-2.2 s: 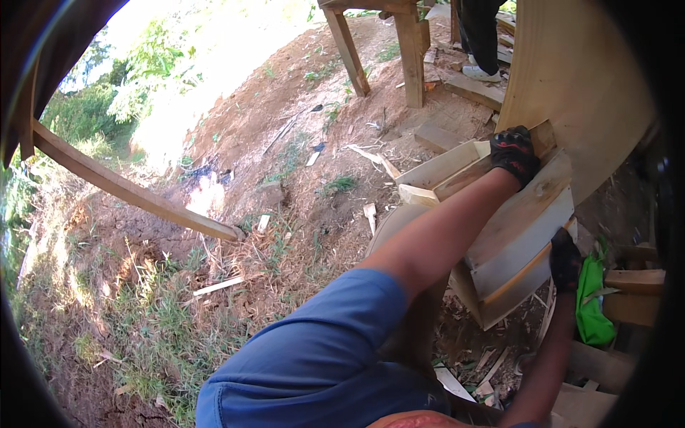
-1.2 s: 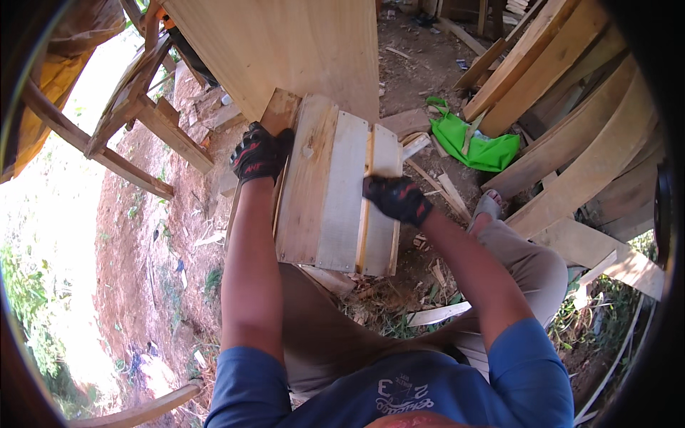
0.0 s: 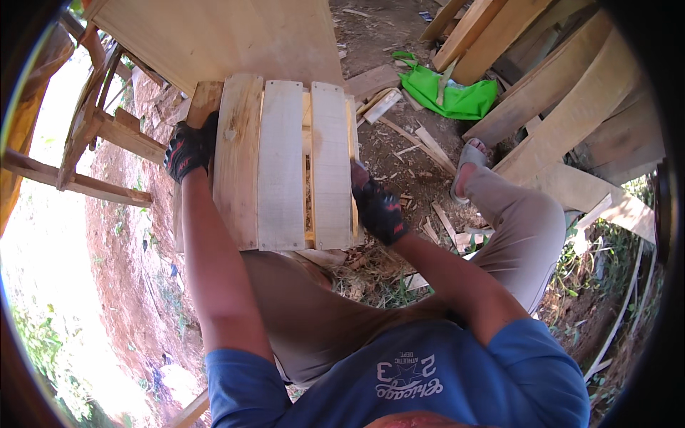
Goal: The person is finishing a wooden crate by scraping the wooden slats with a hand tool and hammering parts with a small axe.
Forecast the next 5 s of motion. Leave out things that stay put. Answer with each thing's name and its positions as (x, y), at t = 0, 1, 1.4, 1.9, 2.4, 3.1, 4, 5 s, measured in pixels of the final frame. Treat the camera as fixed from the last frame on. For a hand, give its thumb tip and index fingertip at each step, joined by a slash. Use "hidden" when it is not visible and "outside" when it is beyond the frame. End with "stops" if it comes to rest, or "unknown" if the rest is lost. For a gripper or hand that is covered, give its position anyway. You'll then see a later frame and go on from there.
folded piece of sandpaper, blue and reddish brown: (358, 171) (354, 146) (347, 105) (357, 190) (350, 123) (356, 190) (351, 156) (349, 106)
right hand: (358, 189)/(352, 171) (362, 165)/(364, 161) (355, 115)/(358, 118) (366, 208)/(355, 182) (352, 133)/(353, 130) (362, 210)/(352, 183) (355, 177)/(349, 156) (347, 112)/(350, 118)

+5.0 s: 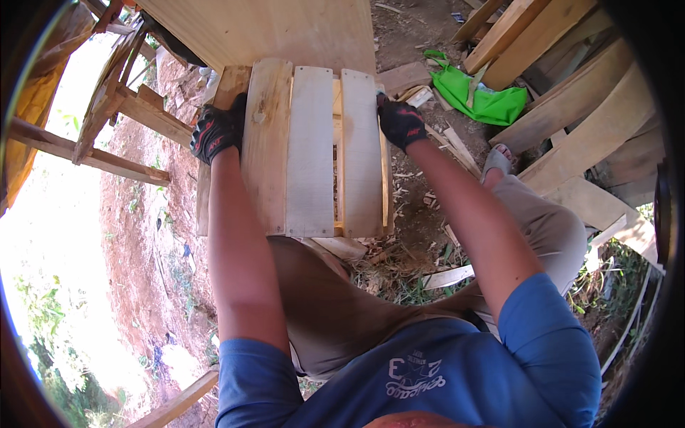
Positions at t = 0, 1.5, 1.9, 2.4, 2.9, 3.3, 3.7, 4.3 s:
folded piece of sandpaper, blue and reddish brown: (381, 100) (382, 148) (388, 210) (384, 117) (387, 211) (386, 150) (385, 113) (388, 198)
right hand: (379, 105)/(381, 111) (387, 168)/(385, 158) (398, 239)/(391, 216) (388, 135)/(386, 121) (396, 237)/(390, 211) (392, 173)/(389, 168) (387, 128)/(383, 114) (395, 224)/(389, 194)

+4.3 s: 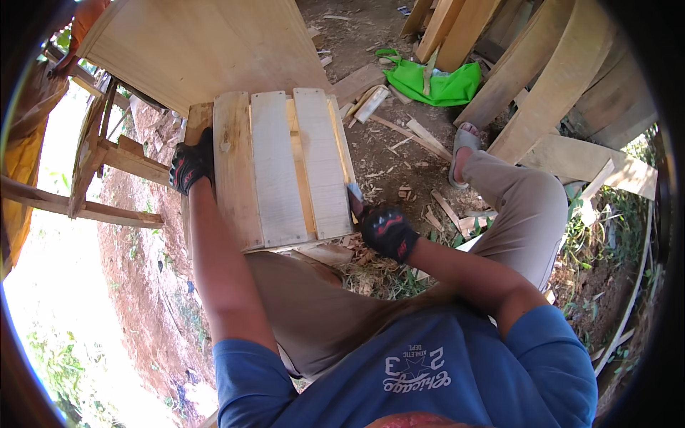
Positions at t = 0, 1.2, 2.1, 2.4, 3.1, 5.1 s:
folded piece of sandpaper, blue and reddish brown: (355, 198) (360, 209) (371, 195) (363, 212) (358, 186) (351, 174)
right hand: (367, 221)/(356, 194) (375, 225)/(359, 202) (381, 217)/(380, 210) (376, 237)/(371, 220) (369, 211)/(367, 205) (363, 199)/(354, 176)

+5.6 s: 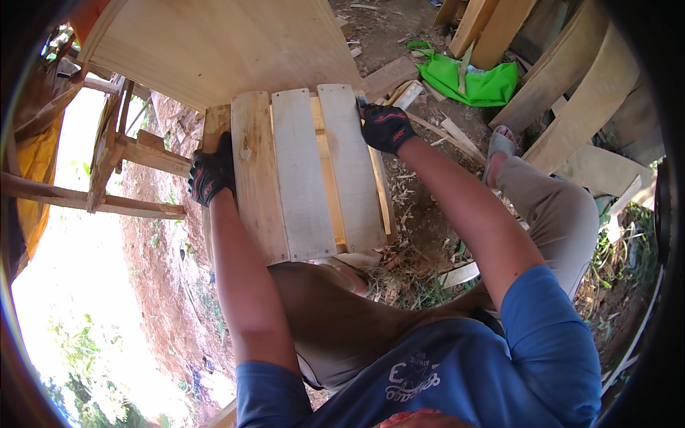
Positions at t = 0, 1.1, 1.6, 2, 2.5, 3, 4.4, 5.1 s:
folded piece of sandpaper, blue and reddish brown: (361, 105) (359, 81) (374, 130) (385, 155) (345, 77) (354, 104) (366, 155) (345, 91)
left hand: (229, 134)/(203, 156) (233, 131)/(208, 153) (232, 131)/(208, 153) (232, 132)/(209, 153) (233, 132)/(216, 151) stops
right hand: (363, 111)/(369, 115) (365, 91)/(366, 87) (385, 150)/(379, 130) (395, 182)/(388, 156) (356, 80)/(357, 77) (368, 123)/(360, 113) (389, 179)/(372, 156) (359, 110)/(355, 103)

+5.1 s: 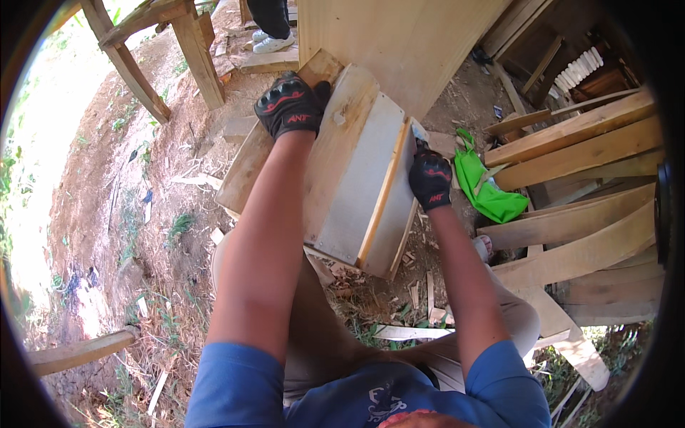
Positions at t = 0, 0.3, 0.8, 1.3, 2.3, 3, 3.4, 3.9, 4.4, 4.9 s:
folded piece of sandpaper, blue and reddish brown: (418, 135) (408, 113) (410, 158) (413, 145) (408, 162) (408, 143) (390, 209) (417, 117) (404, 168) (417, 140)
left hand: (325, 86)/(295, 87) (327, 87)/(295, 86) (328, 84)/(284, 82) (324, 85)/(279, 82) (328, 87)/(293, 87) (325, 86)/(290, 90) (325, 86)/(292, 87) (326, 88)/(292, 87) (323, 86)/(284, 86) (325, 86)/(282, 85)
right hand: (418, 157)/(417, 148) (415, 122)/(414, 123) (403, 178)/(410, 162) (412, 161)/(412, 156) (408, 188)/(410, 169) (406, 168)/(406, 148) (396, 240)/(392, 214) (420, 126)/(418, 124) (404, 190)/(404, 173) (416, 162)/(415, 151)

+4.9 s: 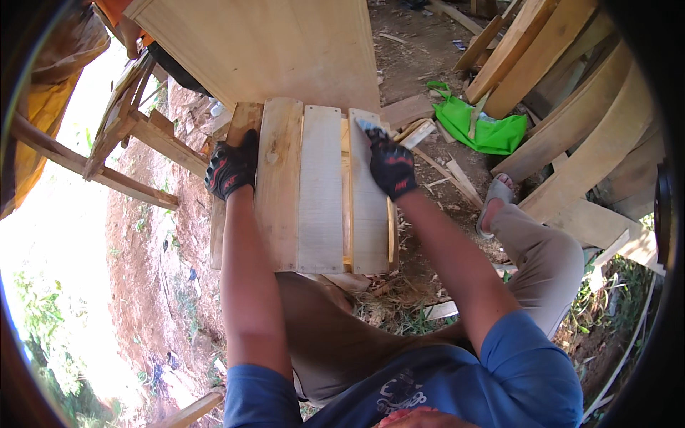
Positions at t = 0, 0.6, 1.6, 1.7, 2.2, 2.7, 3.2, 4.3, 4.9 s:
folded piece of sandpaper, blue and reddish brown: (367, 125) (364, 123) (345, 104) (343, 105) (364, 171) (369, 201) (370, 102) (363, 144) (363, 206)
left hand: (254, 133)/(226, 151) (252, 134)/(224, 153) (256, 133)/(235, 148) (254, 132)/(235, 148) (255, 131)/(239, 144) (253, 130)/(236, 144) (255, 129)/(237, 144) (253, 132)/(228, 150) (253, 132)/(230, 148)
right hand: (377, 147)/(372, 136) (380, 147)/(375, 139) (356, 107)/(355, 105) (356, 108)/(354, 105) (382, 199)/(368, 181) (384, 227)/(368, 207) (374, 106)/(371, 104) (367, 162)/(359, 152) (364, 243)/(351, 222)

